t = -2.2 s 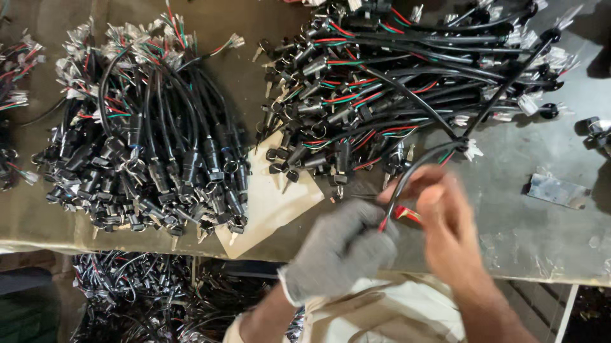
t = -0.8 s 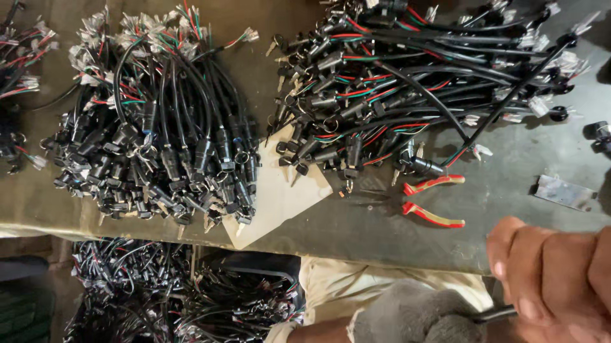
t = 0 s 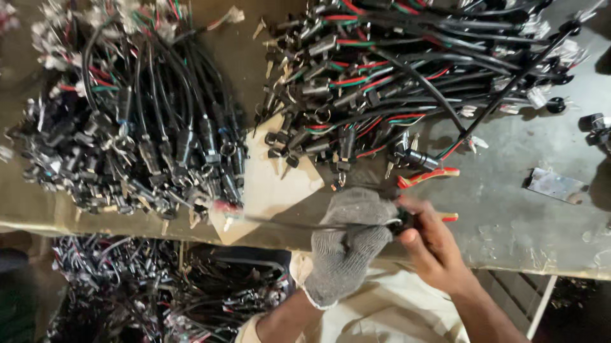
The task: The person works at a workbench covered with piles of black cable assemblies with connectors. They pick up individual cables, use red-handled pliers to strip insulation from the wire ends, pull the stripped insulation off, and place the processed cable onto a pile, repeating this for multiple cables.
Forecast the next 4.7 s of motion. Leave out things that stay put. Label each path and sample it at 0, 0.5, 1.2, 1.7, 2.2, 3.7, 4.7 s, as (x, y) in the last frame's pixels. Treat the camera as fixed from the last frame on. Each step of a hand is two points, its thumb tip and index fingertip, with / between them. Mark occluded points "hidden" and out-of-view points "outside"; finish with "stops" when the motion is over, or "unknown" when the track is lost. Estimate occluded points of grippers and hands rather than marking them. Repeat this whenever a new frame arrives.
black cable assembly with key switch: (325, 227) (320, 197) (307, 201) (334, 164) (342, 130) (432, 141) (449, 222)
red-handled pliers: (409, 191) (409, 191) (409, 191) (409, 191) (406, 191) (409, 236) (397, 231)
left hand: (390, 235)/(381, 214) (391, 244)/(384, 210) (388, 270)/(394, 234) (388, 255)/(393, 242) (358, 228)/(363, 208) (375, 251)/(370, 206) (391, 297)/(399, 240)
right hand: (406, 231)/(397, 204) (403, 238)/(398, 211) (382, 251)/(363, 237) (389, 253)/(379, 228) (395, 212)/(413, 175) (396, 238)/(402, 215) (363, 225)/(387, 223)

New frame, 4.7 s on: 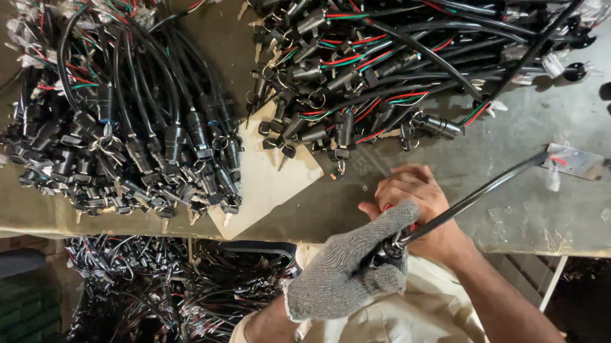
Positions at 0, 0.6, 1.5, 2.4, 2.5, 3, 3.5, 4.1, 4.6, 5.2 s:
black cable assembly with key switch: (456, 208) (318, 130) (141, 97) stops
black cable assembly with key switch: (509, 78) (509, 78) (513, 152) (494, 164) (498, 190) (353, 239) (420, 229) (495, 229) (327, 230) (303, 217)
red-handled pliers: (401, 219) (398, 196) (406, 189) stops
left hand: (396, 286)/(403, 228) (301, 210)/(264, 167) (454, 261)/(447, 187) (382, 214)/(373, 180) (390, 217)/(391, 181) (277, 210)/(295, 192) (414, 244)/(424, 219) (415, 264)/(419, 260) (378, 220)/(370, 202) (386, 229)/(372, 212)
right hand: (366, 212)/(390, 209) (377, 217)/(398, 174) (460, 185)/(456, 181) (461, 194)/(441, 190) (471, 218)/(439, 216) (364, 248)/(377, 239) (441, 246)/(425, 216) outside/(574, 163) (391, 221)/(400, 190) (396, 221)/(391, 194)

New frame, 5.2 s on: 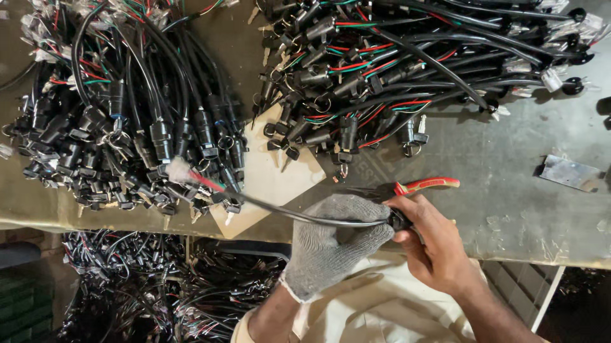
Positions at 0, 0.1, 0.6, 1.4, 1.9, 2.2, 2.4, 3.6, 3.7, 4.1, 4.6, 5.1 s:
black cable assembly with key switch: (305, 218) (305, 207) (321, 191) (317, 170) (328, 243) (329, 152) (401, 113) (431, 192) (416, 185) (427, 144) (489, 167) (447, 148)
red-handled pliers: (407, 192) (407, 192) (407, 192) (407, 192) (407, 192) (407, 192) (407, 192) (407, 192) (407, 192) (413, 199) (413, 220) (410, 219)
left hand: (386, 233)/(373, 216) (385, 229)/(371, 212) (376, 226)/(370, 202) (377, 229)/(364, 201) (380, 270)/(383, 252) (396, 244)/(400, 232) (402, 224)/(400, 185) (370, 240)/(378, 220) (367, 238)/(377, 222) (363, 230)/(371, 218) (391, 244)/(398, 205) (392, 261)/(383, 198)
right hand: (396, 227)/(392, 200) (396, 226)/(393, 198) (396, 229)/(390, 200) (392, 224)/(375, 220) (385, 256)/(364, 240) (400, 240)/(382, 204) (411, 227)/(417, 186) (400, 229)/(388, 215) (393, 209)/(409, 189) (414, 216)/(435, 191) (395, 227)/(410, 206) (399, 230)/(402, 205)

